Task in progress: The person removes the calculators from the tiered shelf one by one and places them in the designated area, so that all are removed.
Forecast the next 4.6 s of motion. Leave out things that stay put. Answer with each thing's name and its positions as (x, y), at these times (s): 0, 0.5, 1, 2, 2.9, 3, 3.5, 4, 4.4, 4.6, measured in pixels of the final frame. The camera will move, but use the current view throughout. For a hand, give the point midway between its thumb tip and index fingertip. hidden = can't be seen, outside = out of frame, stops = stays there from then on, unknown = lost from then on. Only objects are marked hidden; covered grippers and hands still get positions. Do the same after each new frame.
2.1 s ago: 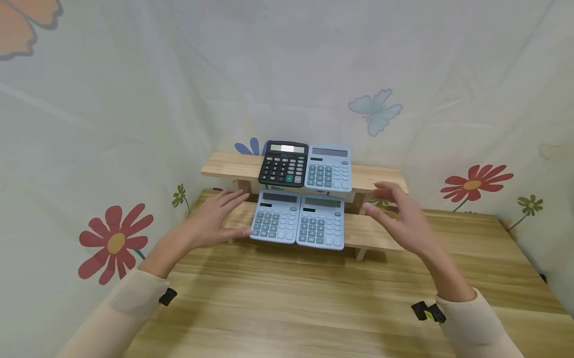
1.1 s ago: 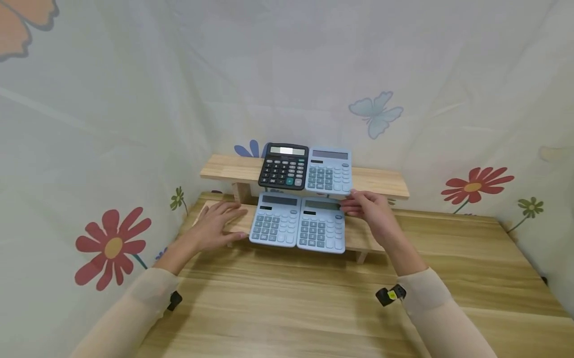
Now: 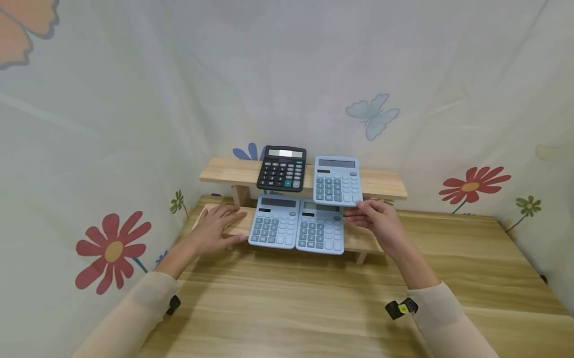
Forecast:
light blue calculator: (337, 181) (337, 181) (338, 182) (379, 188) (435, 210) (441, 212) (431, 226) (427, 230) stops
right hand: (347, 204) (345, 200) (340, 193) (381, 196) unknown

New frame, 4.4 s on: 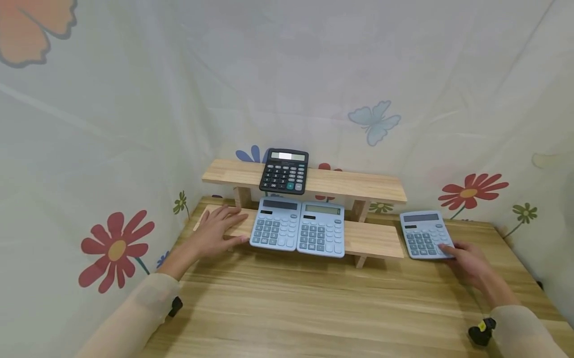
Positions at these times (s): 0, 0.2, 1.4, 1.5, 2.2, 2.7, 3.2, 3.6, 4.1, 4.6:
right hand: (435, 240) (436, 242) (439, 245) (439, 245) (390, 200) (320, 195) (303, 194) (296, 190) (294, 191) (300, 200)

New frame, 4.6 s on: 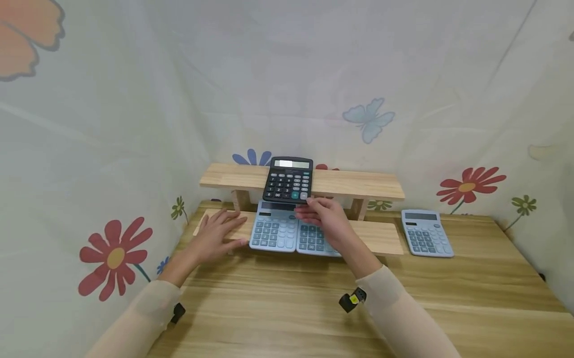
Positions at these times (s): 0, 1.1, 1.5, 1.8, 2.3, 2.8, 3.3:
black calculator: (289, 181) (292, 185) (292, 185) (291, 183) (291, 183) (292, 185) (303, 185)

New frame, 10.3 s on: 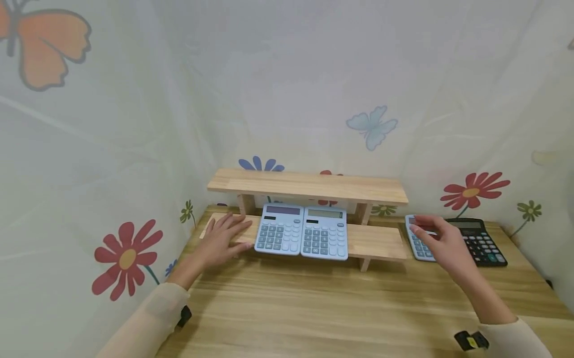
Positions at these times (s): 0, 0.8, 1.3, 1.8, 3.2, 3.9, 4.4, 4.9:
light blue calculator: (325, 233) (325, 233) (325, 233) (324, 233) (336, 243) (336, 242) (337, 249) (339, 250)
right hand: (404, 221) (350, 239) (342, 256) (337, 255) (352, 267) (347, 256) (343, 256) (343, 255)

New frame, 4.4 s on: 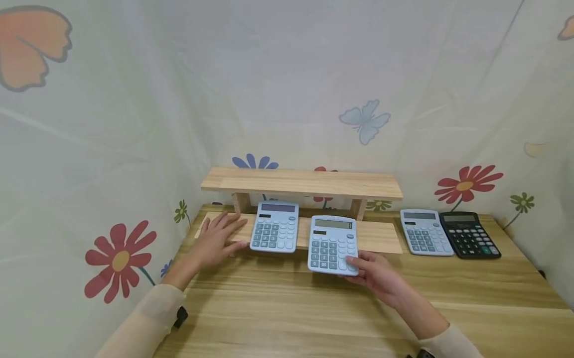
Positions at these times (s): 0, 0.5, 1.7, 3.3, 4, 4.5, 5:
light blue calculator: (333, 246) (335, 246) (368, 238) (454, 264) (449, 270) stops
right hand: (338, 253) (338, 252) (373, 243) (459, 267) (455, 273) (457, 278) (459, 279)

